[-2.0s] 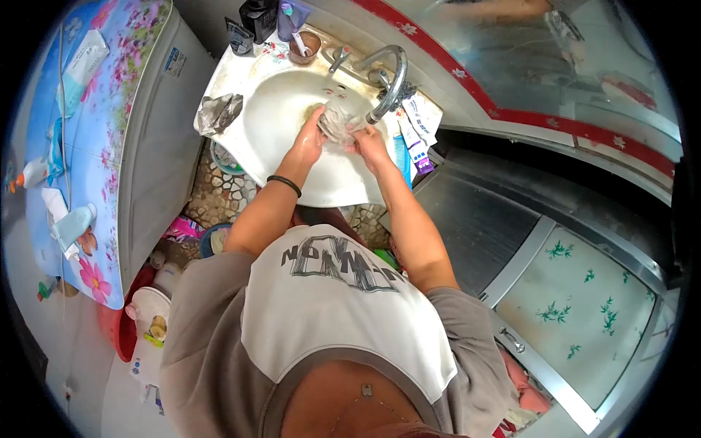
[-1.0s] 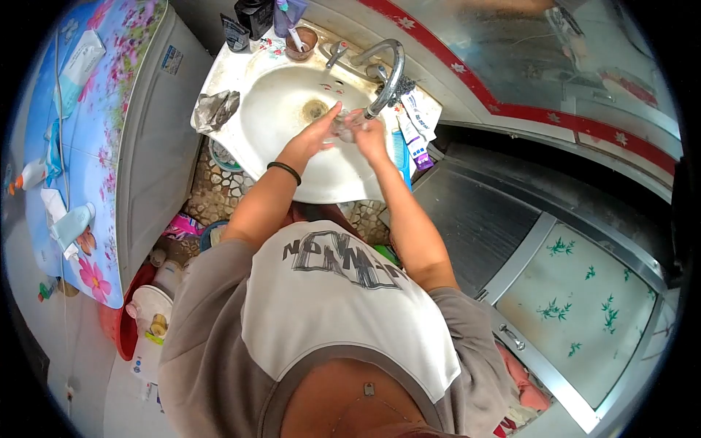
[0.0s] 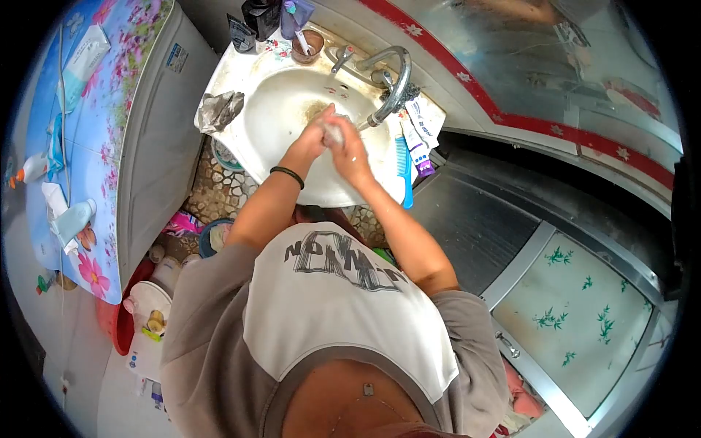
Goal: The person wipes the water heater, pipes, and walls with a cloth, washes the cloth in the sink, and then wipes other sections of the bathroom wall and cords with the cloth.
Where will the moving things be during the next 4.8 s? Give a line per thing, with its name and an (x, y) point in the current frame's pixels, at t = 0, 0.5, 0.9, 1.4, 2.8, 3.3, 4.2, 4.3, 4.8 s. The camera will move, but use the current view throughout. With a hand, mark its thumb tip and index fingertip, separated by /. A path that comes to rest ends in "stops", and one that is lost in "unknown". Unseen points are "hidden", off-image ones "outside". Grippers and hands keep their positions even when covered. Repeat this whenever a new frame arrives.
light gray cleaning cloth: (333, 131) (349, 132) (347, 140) (356, 140) (352, 141) (359, 142) (335, 157) (318, 155) (284, 146)
left hand: (330, 107)/(336, 111) (342, 103)/(354, 114) (345, 114)/(357, 113) (344, 105)/(365, 115) (367, 144)/(368, 144) (371, 156)/(364, 146) (343, 185)/(340, 166) (332, 182)/(329, 168) (294, 165)/(296, 153)
right hand: (333, 134)/(333, 120) (351, 122)/(357, 116) (352, 111)/(351, 106) (353, 113)/(351, 109) (342, 116)/(341, 102) (352, 105)/(347, 112) (391, 118)/(390, 114) (405, 101)/(404, 98) (391, 118)/(385, 113)

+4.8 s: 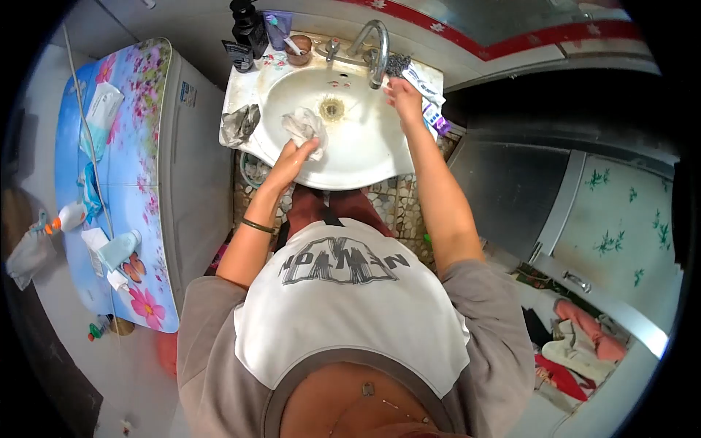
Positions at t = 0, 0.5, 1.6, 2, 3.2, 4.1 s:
light gray cleaning cloth: (305, 129) (424, 180) (440, 314) (464, 322) (417, 363) (355, 348)
metal door with frosted glass: (570, 214) (570, 214) (570, 214) (570, 214) (570, 214) (547, 222)
left hand: (318, 140)/(318, 135) (396, 174)/(398, 170) (457, 263)/(451, 267) (430, 307)/(436, 301) (424, 365)/(428, 363) (567, 295)/(582, 279)
right hand: (391, 83)/(384, 82) (453, 195)/(453, 191) (435, 328)/(440, 324) (484, 349)/(491, 346) (428, 369)/(428, 356) (360, 362)/(357, 356)

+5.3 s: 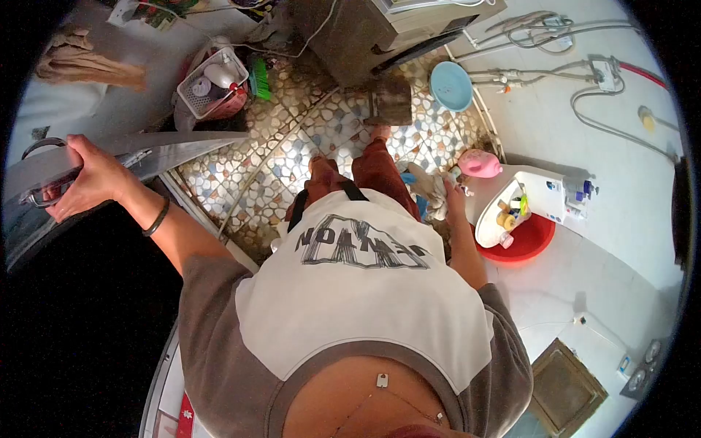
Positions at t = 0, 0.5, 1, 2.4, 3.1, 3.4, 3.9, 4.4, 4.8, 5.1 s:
light gray cleaning cloth: (429, 191) (434, 205) (434, 198) (431, 161) (426, 159) (428, 160) (416, 171) (415, 120) (405, 44) outside
metal door with frosted glass: (99, 164) (102, 168) (98, 178) (75, 193) (62, 204) (65, 200) (67, 182) (67, 171) (67, 180) (61, 201)
left hand: (74, 133)/(51, 195) (75, 132)/(51, 196) (80, 130)/(52, 198) (81, 137)/(51, 206) (81, 121)/(48, 191) (79, 119)/(48, 189) (80, 119)/(48, 190) (76, 123)/(48, 181) (75, 129)/(53, 187) (75, 157)/(63, 219)
right hand: (445, 179)/(441, 179) (448, 191)/(446, 191) (447, 185)/(447, 183) (434, 148)/(441, 154) (430, 141)/(442, 143) (437, 145)/(447, 144) (427, 156)/(435, 160) (436, 98)/(423, 100) (426, 27)/(401, 23) outside

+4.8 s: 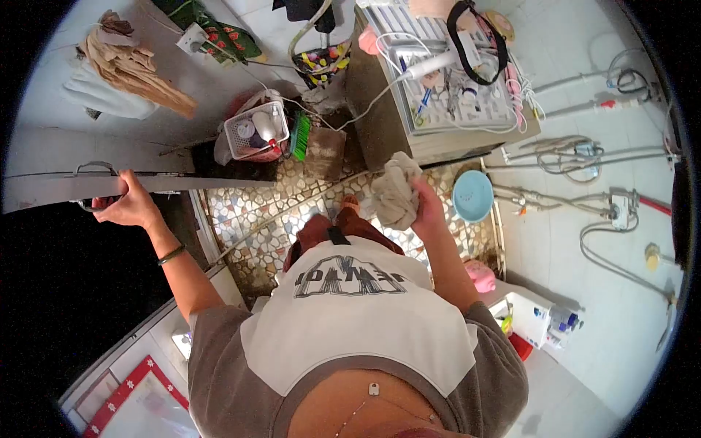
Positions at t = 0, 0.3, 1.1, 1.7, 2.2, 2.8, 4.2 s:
light gray cleaning cloth: (394, 192) (394, 146) outside hidden hidden hidden hidden
metal door with frosted glass: (109, 186) (99, 193) (21, 185) hidden hidden hidden hidden
left hand: (124, 166)/(98, 198) (120, 187)/(100, 221) (122, 154)/(108, 165) outside outside unknown
right hand: (417, 180)/(401, 166) (405, 153)/(401, 124) outside unknown

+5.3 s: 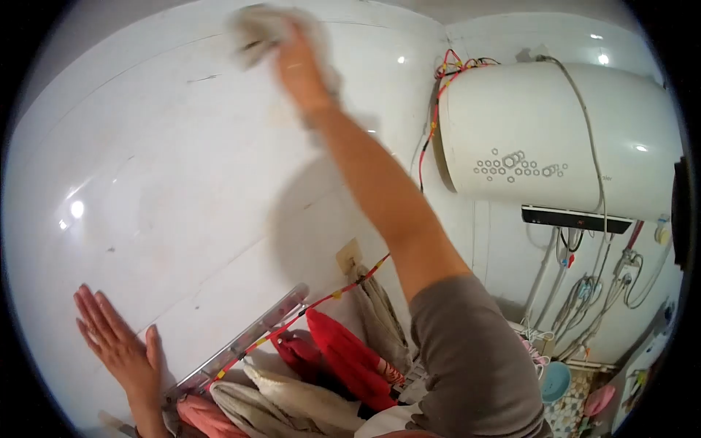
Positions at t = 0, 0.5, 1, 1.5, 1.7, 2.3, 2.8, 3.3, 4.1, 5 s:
light gray cleaning cloth: (274, 42) (346, 5) (110, 116) (110, 194) (69, 128) (294, 146) hidden (256, 117) (162, 141) (267, 174)
right hand: (276, 46)/(280, 17) outside (124, 74)/(120, 57) (122, 193)/(98, 171) (80, 112)/(38, 105) (277, 132)/(277, 114) unknown

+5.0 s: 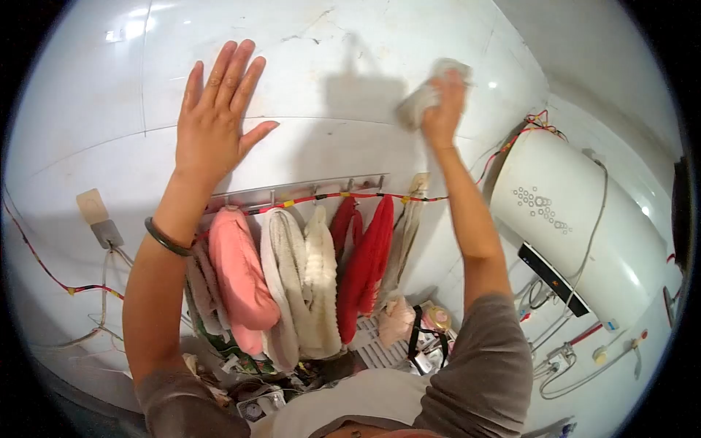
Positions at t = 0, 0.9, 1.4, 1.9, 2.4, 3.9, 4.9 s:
light gray cleaning cloth: (432, 94) (416, 49) (483, 80) (389, 85) hidden (410, 96) (450, 158)
left hand: (275, 121)/(263, 55) (176, 141)/(149, 77) (179, 139)/(160, 75) (205, 130)/(185, 69) (232, 135)/(204, 66) (222, 132)/(195, 68) (226, 134)/(199, 71)
right hand: (434, 96)/(435, 76) (374, 64)/(384, 37) (477, 80)/(488, 74) (381, 100)/(390, 70) (509, 69)/(520, 70) (418, 101)/(429, 83) (439, 157)/(461, 145)

